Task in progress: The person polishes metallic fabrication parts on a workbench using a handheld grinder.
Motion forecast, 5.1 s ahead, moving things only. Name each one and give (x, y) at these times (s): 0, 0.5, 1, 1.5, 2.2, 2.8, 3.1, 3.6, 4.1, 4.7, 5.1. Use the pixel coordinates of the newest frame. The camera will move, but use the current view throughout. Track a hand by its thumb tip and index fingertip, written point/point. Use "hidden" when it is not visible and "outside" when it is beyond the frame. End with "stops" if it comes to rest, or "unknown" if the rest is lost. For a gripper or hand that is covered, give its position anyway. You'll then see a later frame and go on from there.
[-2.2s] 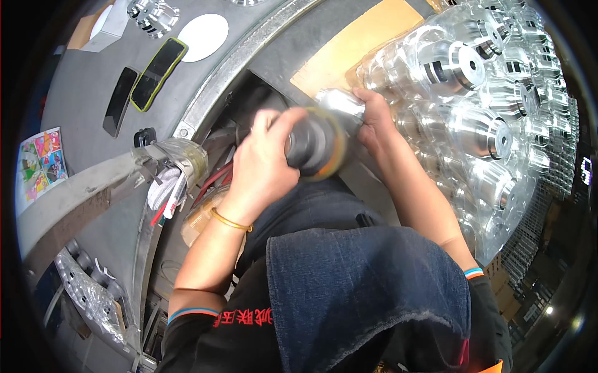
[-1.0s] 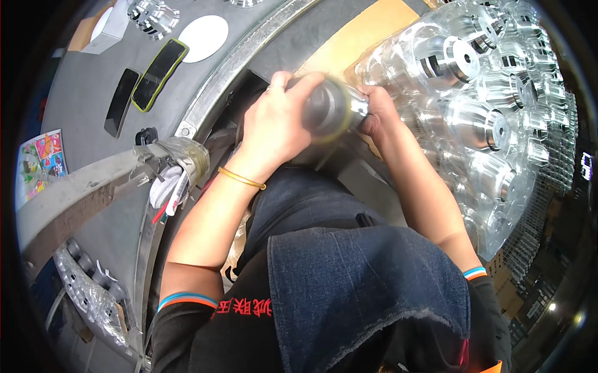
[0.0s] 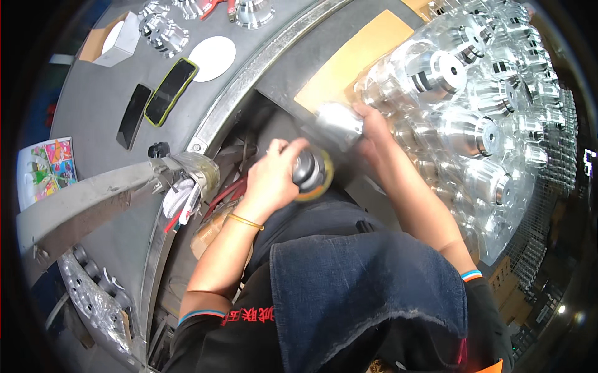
handheld grinder with yellow pad: (308, 171) (327, 51) (363, 39) hidden hidden hidden (376, 39) stops
shiny metal cup: (338, 126) (411, 111) (461, 111) (454, 106) (471, 112) (443, 98) (470, 108) (468, 104) (464, 93) (519, 137) (553, 155)
left hand: (287, 181)/(301, 146) (327, 73)/(319, 29) (363, 67)/(352, 16) (432, 134)/(401, 33) (436, 154)/(406, 29) (445, 113)/(412, 24) (455, 138)/(422, 22) (441, 161)/(429, 22) (450, 154)/(421, 18) (508, 172)/(495, 59) (535, 157)/(553, 121)
right hand: (353, 103)/(332, 103) (459, 97)/(414, 70) (505, 129)/(470, 77) (496, 134)/(446, 74) (486, 175)/(460, 121) (419, 172)/(415, 141) (485, 162)/(458, 119) (484, 159)/(470, 117) (457, 164)/(453, 127) (474, 194)/(494, 176) (498, 262)/(508, 253)

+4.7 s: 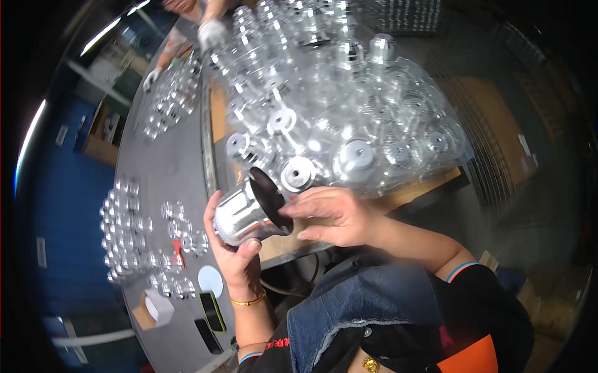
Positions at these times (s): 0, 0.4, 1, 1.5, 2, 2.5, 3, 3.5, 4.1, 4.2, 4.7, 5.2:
shiny metal cup: (250, 209) (325, 85) (340, 113) stops
shiny metal cup: (349, 54) (349, 54) (343, 50) (356, 25) (387, 133) (347, 165) (345, 167) (333, 182) (327, 178) (329, 179) (322, 179) (315, 182)
left hand: (258, 241)/(218, 192) (329, 109)/(298, 70) (357, 59)/(343, 36) (365, 36)/(354, 9) (402, 165)/(374, 83) (268, 151)/(303, 122) (267, 162)/(298, 122) (250, 184)/(290, 137) (251, 185)/(277, 144) (251, 186)/(278, 145) (253, 174)/(284, 140) (246, 178)/(279, 148)
right hand: (302, 236)/(289, 220) (428, 185)/(425, 167) (475, 169)/(471, 160) (479, 168)/(473, 160) (446, 118)/(416, 114) (345, 221)/(343, 204) (331, 223)/(331, 201) (381, 187)/(345, 177) (336, 225)/(331, 213) (339, 231)/(334, 211) (339, 232)/(328, 196) (329, 235)/(320, 209)

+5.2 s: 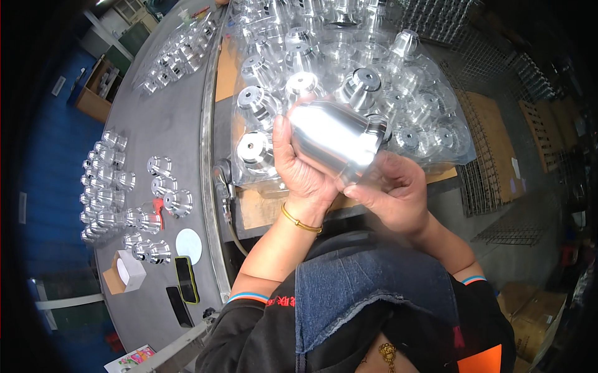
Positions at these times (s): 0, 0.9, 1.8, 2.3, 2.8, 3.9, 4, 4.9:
shiny metal cup: (335, 141) (341, 145) (311, 153) (323, 166) (327, 165) (327, 157) (322, 156) (181, 206)
left hand: (270, 119)/(310, 96) (274, 126)/(303, 109) (241, 142)/(274, 111) (256, 160)/(285, 120) (254, 150)/(290, 117) (277, 138)/(293, 117) (285, 148)/(291, 117) (201, 200)/(177, 200)
right hand: (351, 192)/(347, 163) (388, 127)/(359, 139) (328, 200)/(328, 182) (383, 148)/(347, 139) (373, 191)/(347, 160) (389, 130)/(347, 127) (391, 129)/(345, 130) (332, 143)/(317, 143)

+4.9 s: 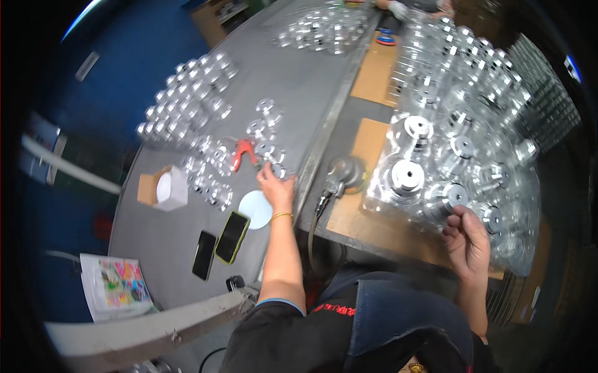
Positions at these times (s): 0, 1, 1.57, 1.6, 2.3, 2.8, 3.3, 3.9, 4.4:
shiny metal cup: (276, 172) hidden hidden hidden (289, 181) stops
shiny metal cup: (525, 150) (530, 143) (562, 171) (565, 178) (489, 192) (479, 204) (474, 199) (474, 199) (469, 196)
left hand: (292, 176)/(268, 163) (530, 153)/(534, 128) (558, 181)/(564, 145) (561, 193)/(569, 153) (467, 150)/(484, 144) (446, 159)/(474, 151) (442, 152)/(467, 147) (443, 158)/(465, 150) (443, 161)/(457, 147)
right hand: (471, 213)/(458, 206) (537, 268)/(536, 260) (551, 244)/(550, 232) (553, 239)/(552, 226) (470, 230)/(485, 216) (504, 239)/(485, 205) (462, 250)/(472, 224) (462, 250)/(470, 230) (479, 237)/(475, 202)

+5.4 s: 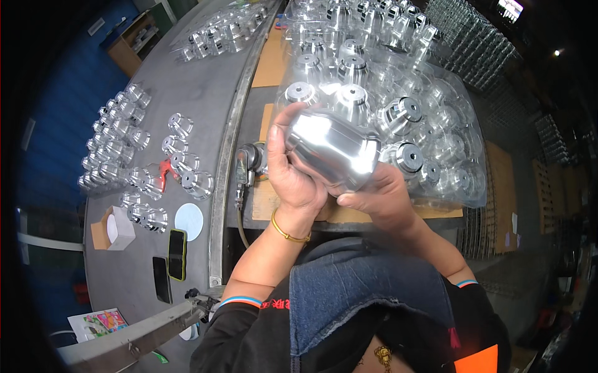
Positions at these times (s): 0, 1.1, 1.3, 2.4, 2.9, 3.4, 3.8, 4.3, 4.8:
handheld grinder with yellow pad: (250, 159) (250, 159) (250, 159) (250, 159) (250, 159) (249, 156) (249, 154) (228, 161) (270, 208)
shiny metal cup: (333, 149) (322, 158) (322, 158) (329, 154) (337, 152) (321, 153) (345, 170) (332, 203) (328, 245)
left hand: (268, 127)/(302, 105) (258, 136)/(298, 112) (252, 137)/(294, 111) (263, 135)/(297, 110) (315, 149)/(300, 107) (265, 155)/(278, 132) (260, 162)/(239, 143) (234, 179)/(204, 148) (259, 240)/(250, 201)
right hand: (346, 200)/(336, 168) (357, 176)/(338, 171) (325, 207)/(330, 193) (382, 141)/(348, 146) (388, 125)/(354, 133) (355, 147)/(339, 142) (382, 138)/(368, 147) (352, 170)/(343, 182) (338, 219)/(326, 222)

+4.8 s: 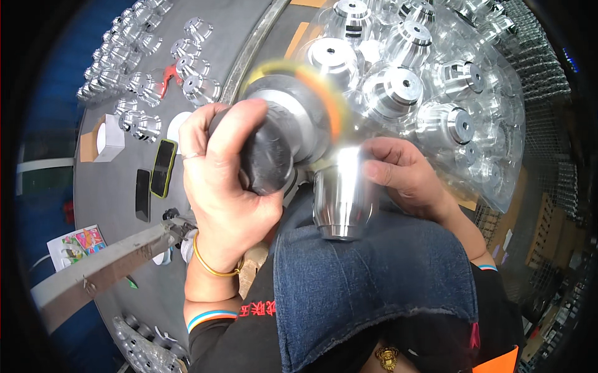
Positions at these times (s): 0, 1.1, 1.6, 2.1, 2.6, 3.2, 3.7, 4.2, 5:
handheld grinder with yellow pad: (280, 126) (272, 145) (275, 145) (297, 143) (248, 133) (263, 83) (250, 63) stops
shiny metal cup: (344, 194) (348, 203) (340, 206) (333, 219) (327, 195) (328, 117) (335, 82) (315, 87) (310, 108)
left hand: (256, 165)/(255, 105) (262, 181)/(261, 133) (268, 182)/(263, 135) (283, 194)/(291, 144) (233, 162)/(219, 116) (258, 95)/(248, 63) (297, 100)/(300, 48) (309, 136)/(271, 49) (301, 164)/(270, 61)
right hand: (368, 164)/(349, 163) (373, 176)/(354, 166) (368, 179)/(347, 172) (351, 185)/(331, 175) (373, 176)/(348, 158) (378, 126)/(359, 95) (362, 121)/(356, 88) (373, 117)/(341, 100) (369, 160)/(339, 118)

